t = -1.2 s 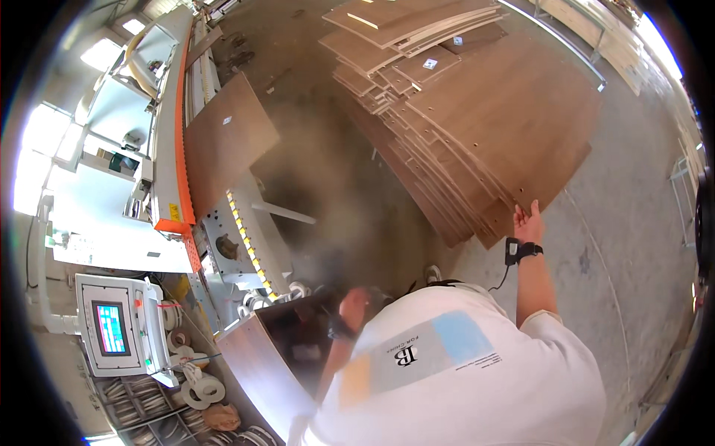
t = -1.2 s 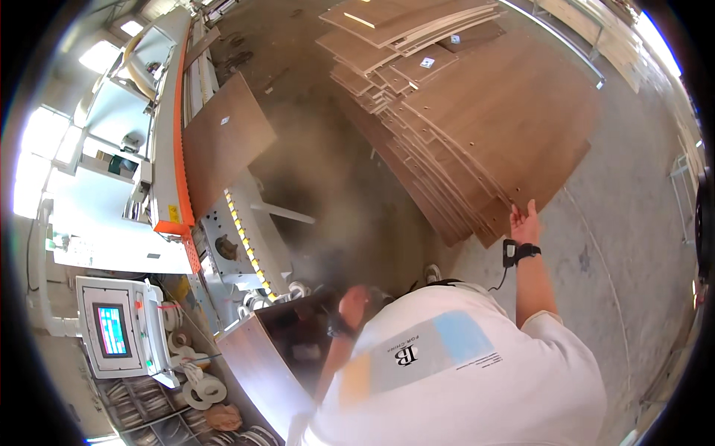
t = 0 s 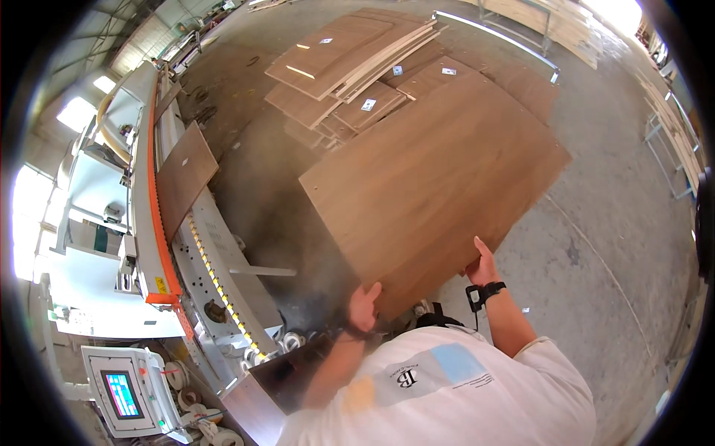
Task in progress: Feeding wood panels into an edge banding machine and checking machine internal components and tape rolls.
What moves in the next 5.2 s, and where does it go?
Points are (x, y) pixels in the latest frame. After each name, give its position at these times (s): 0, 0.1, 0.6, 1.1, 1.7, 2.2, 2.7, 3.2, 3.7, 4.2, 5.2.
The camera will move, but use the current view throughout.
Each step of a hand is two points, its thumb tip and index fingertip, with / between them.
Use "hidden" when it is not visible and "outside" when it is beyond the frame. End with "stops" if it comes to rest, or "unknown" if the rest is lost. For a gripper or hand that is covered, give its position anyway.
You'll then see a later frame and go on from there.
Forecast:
large brown wood-grain panel: (430, 184) (425, 192) (321, 281) (219, 365) (195, 425) (208, 396) (185, 360) (169, 351) (189, 340) (157, 272) (157, 272)
left hand: (377, 280)/(379, 273) (362, 293)/(365, 286) (318, 330)/(328, 333) (303, 371)/(316, 367) (331, 433)/(339, 425) (383, 415)/(390, 410) (367, 406)/(377, 399) (337, 377)/(346, 372) (314, 362)/(318, 359) (362, 384)/(363, 384) (347, 362)/(345, 359)
right hand: (475, 236)/(466, 232) (480, 238)/(471, 233) (481, 260)/(469, 254) (436, 253)/(424, 248) (322, 297)/(320, 295) (284, 311)/(289, 312) (267, 300)/(275, 301) (244, 273)/(252, 273) (263, 268)/(272, 271) (353, 262)/(359, 267) (419, 292)/(423, 294)

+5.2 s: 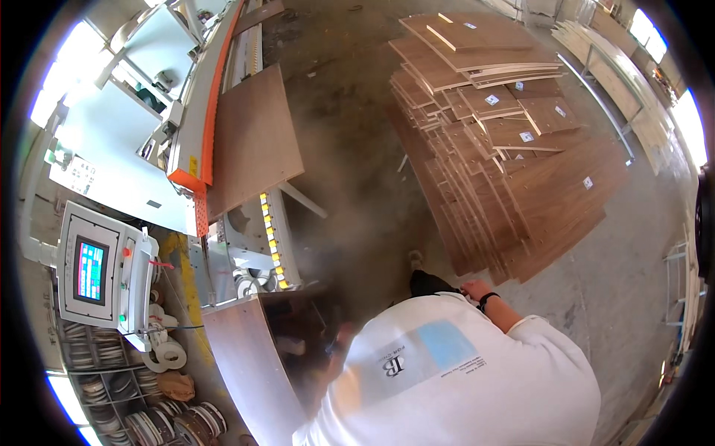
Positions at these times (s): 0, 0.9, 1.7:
left hand: (351, 324)/(351, 320) (301, 286)/(289, 276) (318, 277)/(310, 268)
right hand: (461, 284)/(461, 288) (453, 261)/(455, 262) (444, 261)/(446, 260)

